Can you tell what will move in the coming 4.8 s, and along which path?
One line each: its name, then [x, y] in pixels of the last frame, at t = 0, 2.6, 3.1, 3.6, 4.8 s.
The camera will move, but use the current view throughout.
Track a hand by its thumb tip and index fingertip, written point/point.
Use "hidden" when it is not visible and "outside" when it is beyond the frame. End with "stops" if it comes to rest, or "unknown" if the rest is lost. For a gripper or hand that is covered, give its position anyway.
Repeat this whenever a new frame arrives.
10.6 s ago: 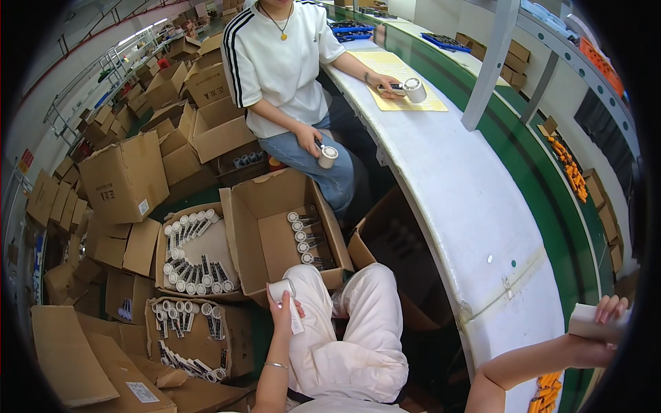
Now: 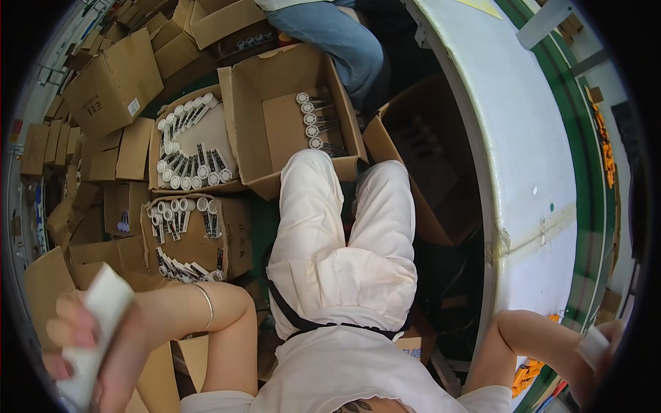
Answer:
white handheld fan: [91, 346] [83, 352] [89, 403] [117, 390] hidden

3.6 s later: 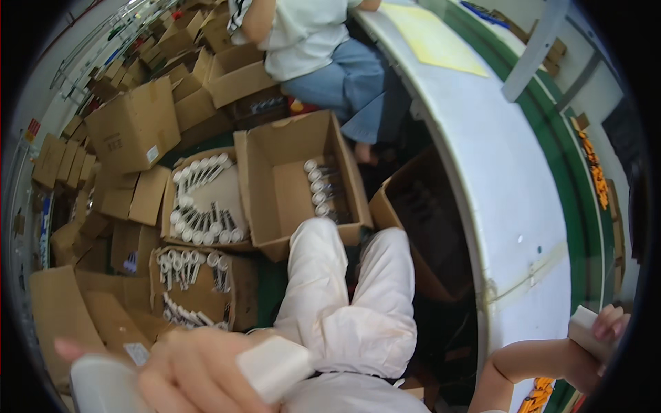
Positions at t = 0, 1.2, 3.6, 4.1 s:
white handheld fan: [170, 387] hidden [118, 328] [222, 257]
white handheld fan: [597, 332] [582, 369] hidden [503, 198]

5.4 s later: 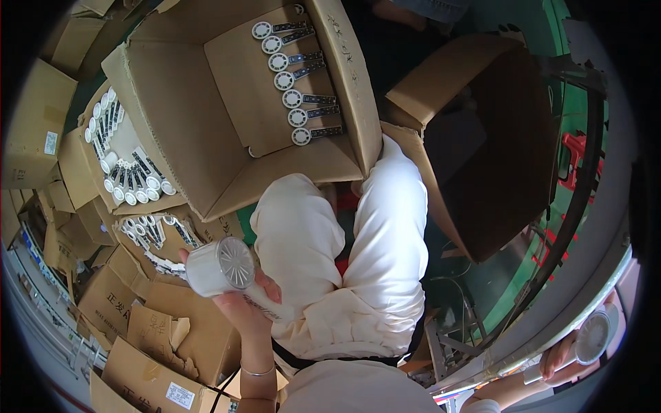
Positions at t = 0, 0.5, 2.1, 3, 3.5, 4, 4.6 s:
white handheld fan: [234, 276] [402, 286] [574, 352] stops
white handheld fan: [578, 348] [581, 313] [570, 361] [565, 361] stops
large cardboard box with white label: [150, 387] [150, 387] [165, 407] outside hidden hidden outside
left hand: [206, 297]/[224, 257] [407, 321]/[332, 211] outside outside unknown

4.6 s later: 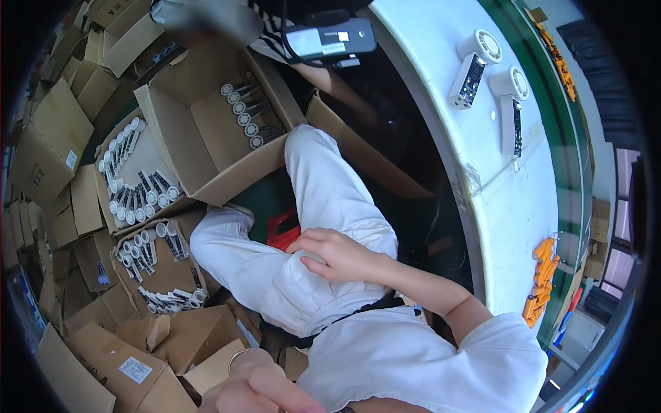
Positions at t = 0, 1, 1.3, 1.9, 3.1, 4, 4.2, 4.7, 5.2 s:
open cardboard box with a row of fans: [219, 124] [219, 124] [219, 124] [219, 124] [219, 124] [219, 124] [219, 124] [212, 121] [182, 122]
left hand: outside [198, 263]/[194, 249] [198, 252]/[194, 242] [134, 363]/[123, 370] [139, 369]/[133, 373] [184, 271]/[172, 265] [210, 223]/[203, 220] [210, 198]/[211, 198] [185, 218]/[178, 205]
right hand: [308, 261]/[297, 252] [300, 155]/[299, 136] [297, 126]/[310, 108] [295, 138]/[303, 120] [294, 146]/[301, 124] [294, 138]/[304, 122] [288, 132]/[300, 121] [302, 132]/[307, 135] [324, 132]/[324, 133]

